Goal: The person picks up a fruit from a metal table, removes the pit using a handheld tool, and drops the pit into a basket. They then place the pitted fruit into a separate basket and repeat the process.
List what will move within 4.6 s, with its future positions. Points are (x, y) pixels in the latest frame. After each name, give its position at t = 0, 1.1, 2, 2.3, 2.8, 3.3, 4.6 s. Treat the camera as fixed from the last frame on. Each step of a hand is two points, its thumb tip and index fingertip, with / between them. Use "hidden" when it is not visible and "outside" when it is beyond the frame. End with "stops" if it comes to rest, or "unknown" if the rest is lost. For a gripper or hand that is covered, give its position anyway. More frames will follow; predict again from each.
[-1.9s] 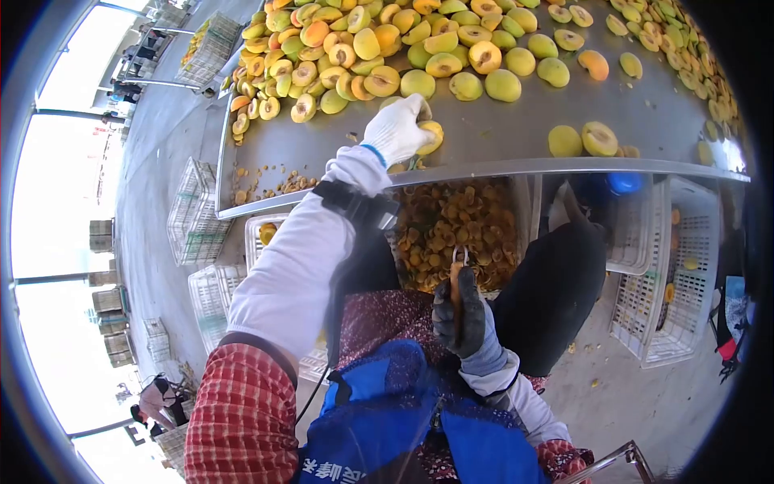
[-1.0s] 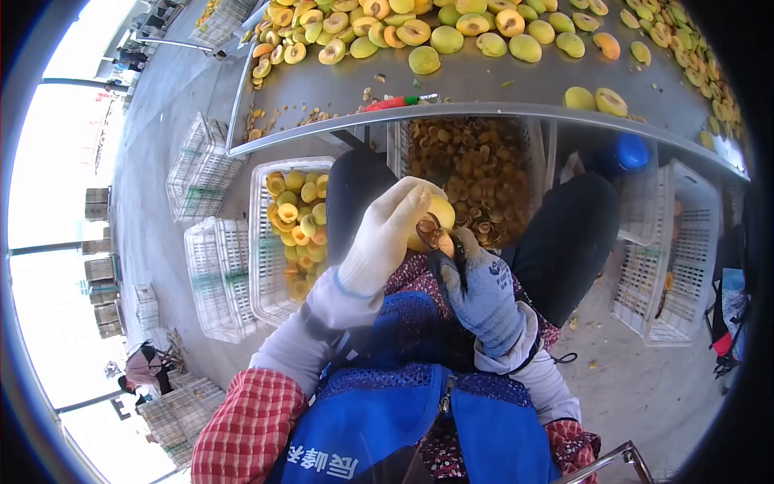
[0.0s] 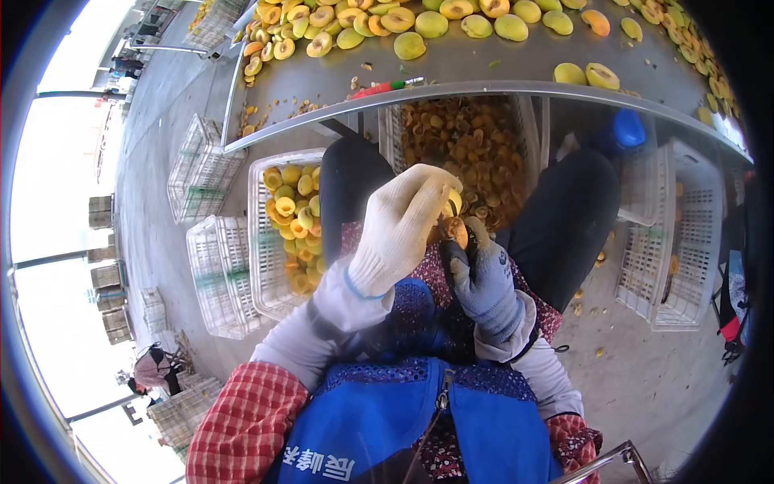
wooden-handled pitting tool: (455, 230) (438, 250) (458, 210) (478, 185) (452, 168) (436, 212) (446, 214)
yellow-green peach half: (409, 46) (409, 46) (409, 46) (419, 40) (438, 136) (426, 182) (429, 174)
left hand: (435, 185)/(452, 190) (440, 192)/(453, 187) (336, 93)/(329, 97) (434, 47)/(406, 36) (425, 128)/(437, 104) (415, 161)/(433, 163) (446, 167)/(450, 163)
right hand: (447, 252)/(454, 222) (457, 238)/(435, 268) (475, 201)/(448, 227) (492, 183)/(466, 197) (448, 194)/(455, 166) (429, 233)/(440, 202) (434, 231)/(444, 197)

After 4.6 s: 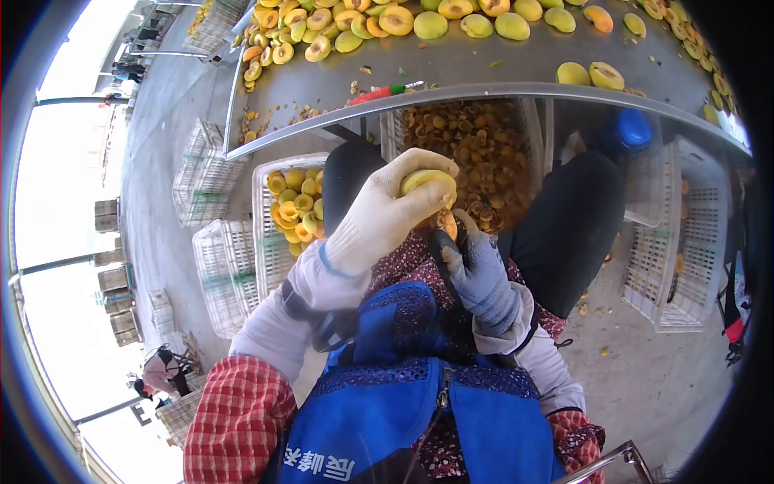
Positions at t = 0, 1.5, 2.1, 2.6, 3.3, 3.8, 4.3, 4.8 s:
wooden-handled pitting tool: (446, 225) (440, 261) (415, 268) (408, 264) outside outside (479, 16) (449, 151)
yellow-green peach half: (427, 188) (454, 223) (302, 225) hidden hidden hidden hidden hidden
orange peach half: hidden hidden hidden hidden hidden outside (315, 39) (394, 169)
peach half with pit: hidden hidden hidden hidden hidden (451, 50) (444, 74) (444, 74)
left hand: (444, 182)/(449, 175) (446, 201)/(466, 201) (286, 210)/(300, 197) (407, 229)/(399, 233) outside outside (330, 45)/(317, 25) (396, 226)/(359, 141)
right hand: (434, 243)/(445, 208) (456, 246)/(428, 282) (426, 246)/(407, 282) (419, 250)/(402, 290) outside outside (481, 35)/(487, 8) (448, 174)/(425, 185)

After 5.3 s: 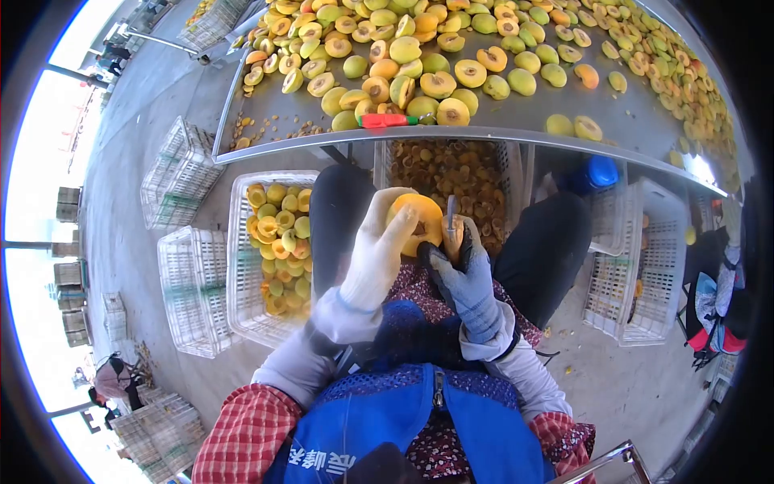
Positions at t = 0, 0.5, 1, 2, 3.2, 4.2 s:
wooden-handled pitting tool: (452, 234) (437, 260) (436, 259) (446, 257) (447, 270) (447, 258)
orange peach half: (416, 224) (424, 243) (427, 235) (444, 233) (455, 240) (388, 236)
left hand: (409, 207)/(414, 199) (404, 214)/(425, 212) (422, 223)/(425, 212) (449, 218)/(447, 218) (453, 215)/(464, 218) (371, 209)/(391, 219)
right hand: (427, 254)/(439, 221) (436, 284)/(446, 264) (432, 285)/(437, 258) (438, 271)/(431, 261) (463, 256)/(437, 283) (462, 247)/(440, 273)

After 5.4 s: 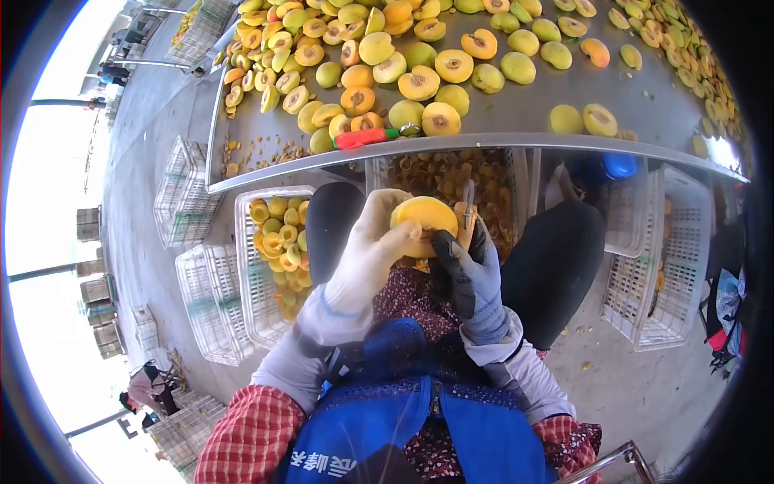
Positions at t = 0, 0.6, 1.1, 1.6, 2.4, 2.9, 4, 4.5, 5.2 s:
wooden-handled pitting tool: (467, 221) (462, 271) (431, 297) (432, 302) (441, 308) (442, 316) (446, 309) (441, 320) (443, 323)
yellow peach half: (423, 226) (394, 260) (411, 285) (419, 294) (435, 290) (448, 289) (442, 292) (446, 285) (412, 285)
left hand: (421, 224)/(413, 198) (388, 263)/(393, 234) (382, 269)/(414, 251) (411, 287)/(427, 268) (431, 285)/(442, 277) (449, 279)/(456, 273) (450, 291)/(447, 286) (444, 282)/(448, 277) (389, 255)/(417, 264)
right hand: (448, 227)/(446, 209) (435, 289)/(442, 258) (428, 322)/(441, 305) (427, 326)/(429, 292) (433, 330)/(431, 307) (449, 318)/(430, 333) (451, 308)/(436, 325) (447, 317)/(428, 337) (460, 308)/(438, 345)

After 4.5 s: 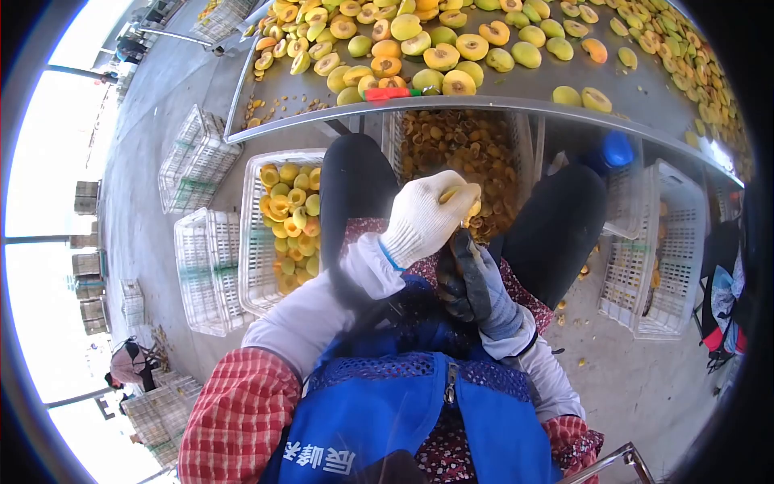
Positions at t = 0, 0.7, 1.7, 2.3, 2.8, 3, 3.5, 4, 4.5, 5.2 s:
wooden-handled pitting tool: (461, 237) (464, 236) (486, 216) (501, 186) (487, 184) (455, 216) (449, 226) (449, 226) (454, 200) (523, 85)
yellow peach half: (466, 203) (431, 209) hidden hidden hidden hidden hidden hidden hidden hidden
yellow-green peach half: (427, 82) (427, 82) (426, 66) (463, 106) (438, 187) (440, 193) (442, 195) (439, 194) (420, 185) (366, 158)
left hand: (465, 197)/(467, 197) (412, 176)/(436, 189) (438, 81)/(420, 52) (462, 137)/(463, 63) (427, 154)/(452, 158) (433, 168)/(449, 158) (443, 169)/(455, 173) (447, 180)/(445, 167) (405, 154)/(419, 152) (347, 130)/(368, 133)
right hand: (467, 231)/(446, 258) (480, 225)/(459, 258) (500, 190)/(480, 199) (517, 176)/(501, 178) (485, 206)/(493, 182) (460, 241)/(470, 219) (443, 255)/(459, 232) (440, 249)/(457, 227) (450, 222)/(455, 198) (402, 73)/(415, 69)

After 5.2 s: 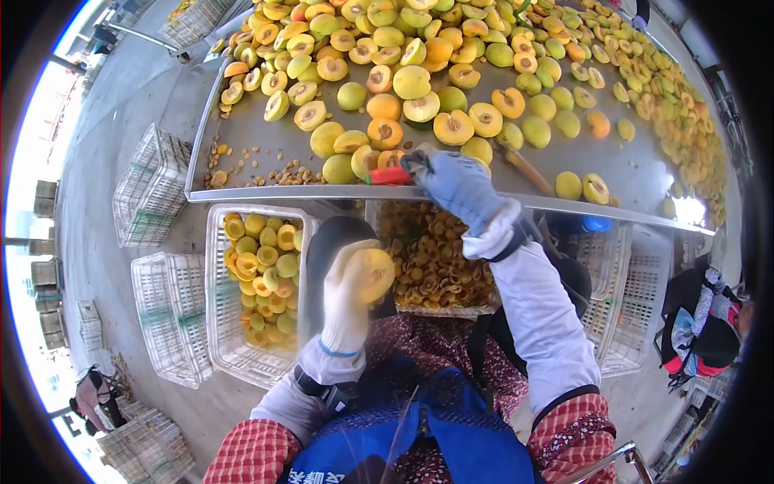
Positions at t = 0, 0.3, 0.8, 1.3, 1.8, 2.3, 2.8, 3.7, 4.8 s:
red-handled pitting tool: (394, 175) (400, 176) (467, 282) (526, 347) (461, 353) (456, 351) (461, 349) (456, 380) (467, 384)
yellow-green peach half: (371, 275) (372, 271) (451, 350) (431, 340) (453, 353) (455, 339) (460, 338) (475, 340) (475, 353)
left hand: (356, 252)/(375, 246) (356, 247)/(377, 244) (465, 348)/(474, 328) (409, 311)/(450, 324) (444, 335)/(462, 321) (457, 327)/(465, 317) (465, 331)/(470, 318) (478, 333)/(486, 315) (477, 341)/(489, 330)
right hand: (415, 162)/(426, 153) (410, 159)/(430, 159) (477, 283)/(501, 231) (539, 337)/(520, 312) (456, 374)/(466, 364) (451, 368)/(456, 350) (457, 370)/(464, 347) (468, 358)/(445, 372) (476, 364)/(470, 398)

